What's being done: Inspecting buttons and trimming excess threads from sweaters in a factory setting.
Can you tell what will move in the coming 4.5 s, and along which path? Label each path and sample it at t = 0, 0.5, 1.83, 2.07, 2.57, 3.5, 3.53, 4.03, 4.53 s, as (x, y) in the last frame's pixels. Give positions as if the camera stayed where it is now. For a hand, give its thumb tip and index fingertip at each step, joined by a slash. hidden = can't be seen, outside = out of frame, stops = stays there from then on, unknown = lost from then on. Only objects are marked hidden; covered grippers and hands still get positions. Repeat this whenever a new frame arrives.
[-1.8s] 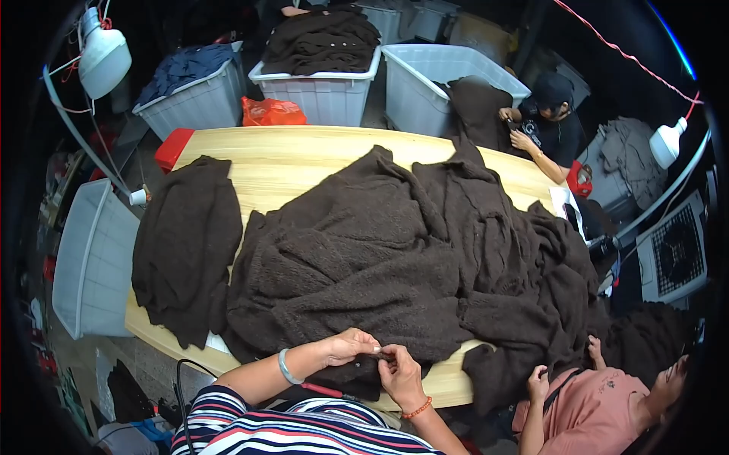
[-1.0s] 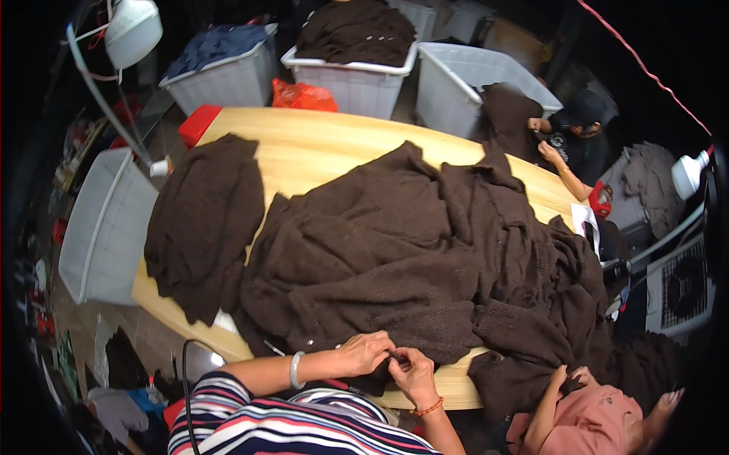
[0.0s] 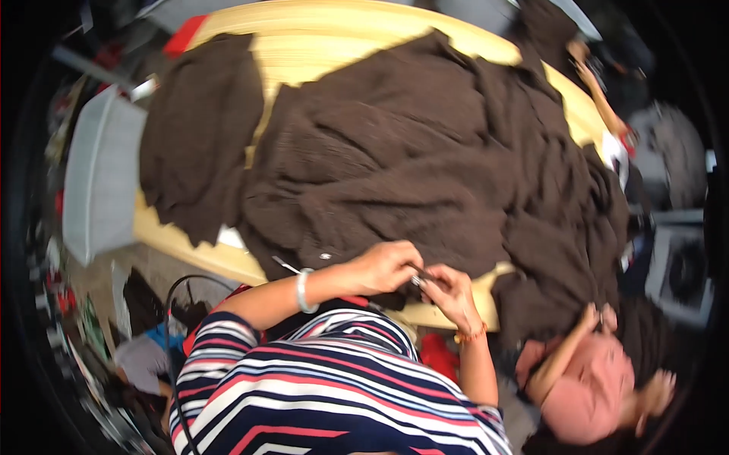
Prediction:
dark brown buttoned knit sweater: (370, 210) (392, 224) (187, 123) (201, 149) (202, 148) (203, 151) stops
dark brown buttoned knit sweater: hidden hidden (323, 184) (323, 184) (323, 184) hidden hidden hidden (394, 224)
left hand: (413, 272)/(416, 266) (347, 276)/(366, 256) (189, 123)/(184, 120) (261, 266)/(264, 249) (262, 128)/(225, 114) unknown
right hand: (423, 282)/(420, 280) (442, 277)/(445, 276) (449, 232)/(453, 218) (396, 207)/(394, 195) (406, 241)/(406, 228) (195, 234)/(198, 129) (198, 225)/(193, 139) unknown

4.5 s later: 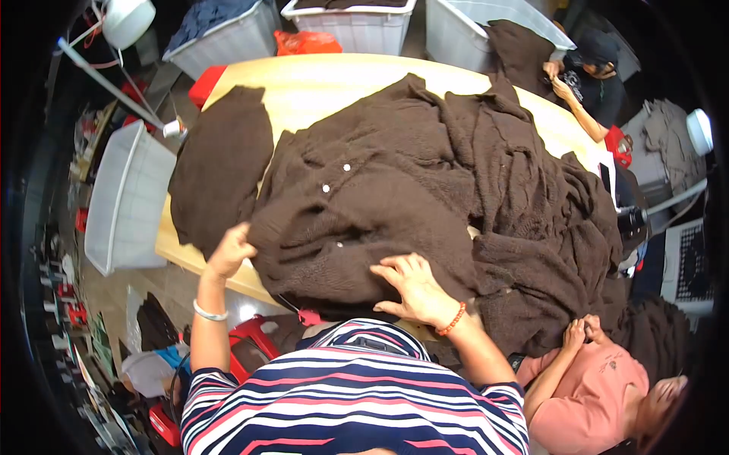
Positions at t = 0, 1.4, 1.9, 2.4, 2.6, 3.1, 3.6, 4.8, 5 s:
dark brown buttoned knit sweater: (359, 233) (360, 251) (369, 253) (371, 252) (368, 251) (367, 249) (366, 261) (370, 258) (361, 257)
left hand: (252, 248)/(265, 225) (281, 258)/(278, 251) (308, 268)/(305, 257) (324, 252)/(328, 244) (315, 249)/(314, 244) (274, 241)/(273, 238) (319, 299)/(315, 285) (326, 287)/(324, 281) (330, 291)/(329, 286)
right hand: (383, 302)/(379, 267) (435, 198)/(420, 182) (464, 228)/(451, 215) (463, 229)/(451, 217) (463, 227)/(450, 216) (464, 227)/(453, 214) (417, 309)/(416, 291) (509, 235)/(509, 212) (370, 279)/(361, 258)

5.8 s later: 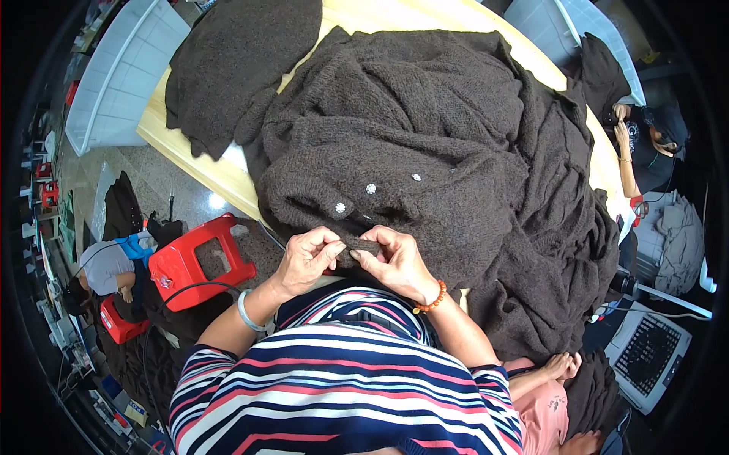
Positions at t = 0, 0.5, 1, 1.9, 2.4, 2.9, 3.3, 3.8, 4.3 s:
left hand: (340, 245)/(339, 251) (340, 205)/(342, 209) (335, 231)/(331, 242) (336, 236)/(326, 245) (333, 255)/(329, 232) (342, 233)/(345, 228) (346, 237)/(347, 233) stops
right hand: (357, 256)/(359, 251) (355, 264)/(354, 250) (347, 262)/(344, 243) (353, 248)/(350, 226) (353, 246)/(353, 226) (362, 244)/(358, 227) (373, 242)/(363, 232) (369, 247)/(361, 240) (366, 245)/(365, 242)

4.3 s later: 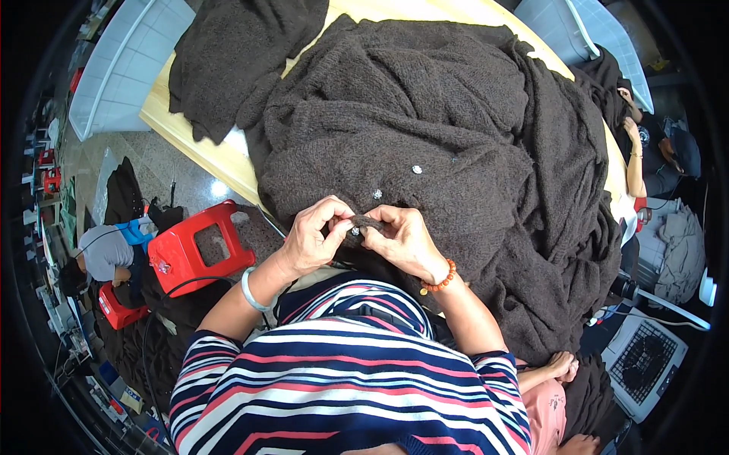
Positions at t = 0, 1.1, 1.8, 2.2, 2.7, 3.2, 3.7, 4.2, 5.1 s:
left hand: (348, 222)/(347, 217) (355, 232)/(350, 228) (335, 228)/(332, 217) (374, 241)/(374, 231) (366, 246)/(358, 239) (373, 210)/(372, 204) (371, 219)/(374, 221) (369, 226)/(374, 220) (364, 221)/(371, 218)
right hand: (364, 231)/(363, 229) (366, 225)/(362, 222) (386, 235)/(390, 222) (387, 238)/(385, 230) (384, 240)/(381, 236) (380, 248)/(380, 237) (378, 242)/(379, 231) (379, 235)/(380, 215) (388, 232)/(380, 219)

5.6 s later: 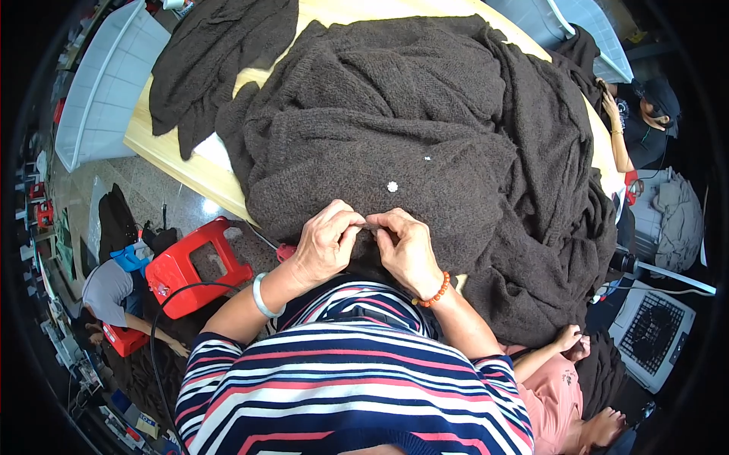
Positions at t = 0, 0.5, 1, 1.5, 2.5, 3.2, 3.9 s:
dark brown buttoned knit sweater: (374, 196) (372, 198) (374, 196) (373, 198) (378, 194) (383, 196) (389, 197)
left hand: (354, 224)/(361, 220) (353, 230)/(359, 226) (353, 233)/(361, 226) (347, 232)/(355, 227) (397, 257)/(403, 232) (391, 239)/(387, 232) (379, 246)/(380, 239)
right hand: (381, 227)/(371, 217) (372, 237)/(368, 227) (378, 236)/(371, 223) (377, 241)/(367, 232) (407, 245)/(401, 235) (397, 228)/(393, 232) (397, 245)/(395, 236)

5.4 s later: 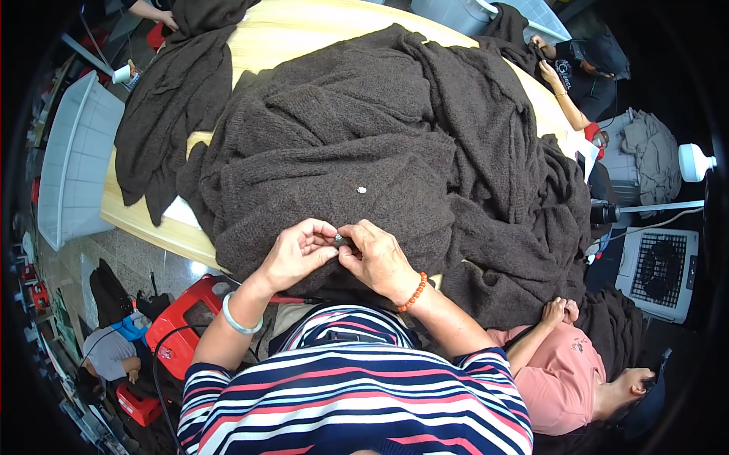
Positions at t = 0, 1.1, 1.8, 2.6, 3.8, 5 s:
dark brown buttoned knit sweater: (333, 218) (333, 223) (339, 218) (342, 219) (347, 214) (333, 229)
left hand: (332, 251)/(335, 233) (327, 243)/(330, 239) (366, 255)/(369, 225) (366, 247)/(366, 235) (362, 221)/(367, 225) (365, 236)/(366, 233)
right hand: (344, 250)/(343, 234) (353, 250)/(345, 243) (390, 248)/(386, 239) (386, 249)/(383, 239) (374, 236)/(371, 214) (387, 243)/(377, 234)

